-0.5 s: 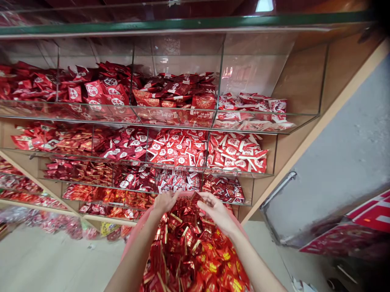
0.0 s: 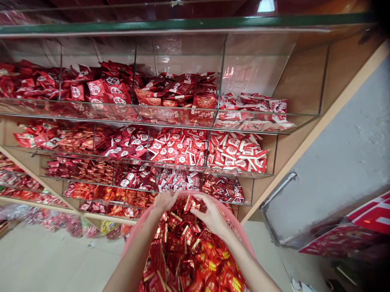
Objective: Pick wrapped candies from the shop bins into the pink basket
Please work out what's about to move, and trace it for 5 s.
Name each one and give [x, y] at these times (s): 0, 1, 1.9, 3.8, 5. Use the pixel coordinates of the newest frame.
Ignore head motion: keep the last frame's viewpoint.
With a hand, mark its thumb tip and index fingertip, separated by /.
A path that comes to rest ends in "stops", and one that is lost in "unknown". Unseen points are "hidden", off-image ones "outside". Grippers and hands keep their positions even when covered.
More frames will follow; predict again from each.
right hand: [193, 209]/[193, 197] [180, 222]/[180, 213] [211, 191]/[215, 185] [231, 185]/[231, 180] [219, 180]/[217, 183]

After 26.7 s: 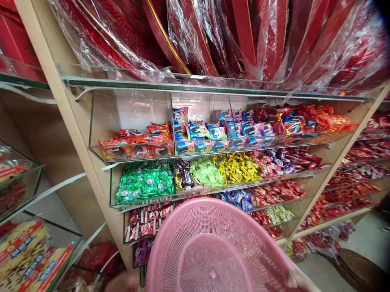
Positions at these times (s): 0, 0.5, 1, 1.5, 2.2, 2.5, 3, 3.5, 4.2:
pink plastic basket: hidden [206, 259] [203, 278] [206, 275] [210, 268] [216, 265] [221, 271] [220, 271] [221, 251]
light green wrapped candy: hidden hidden hidden hidden [215, 174] [220, 173] [205, 252] [205, 256] [208, 251]

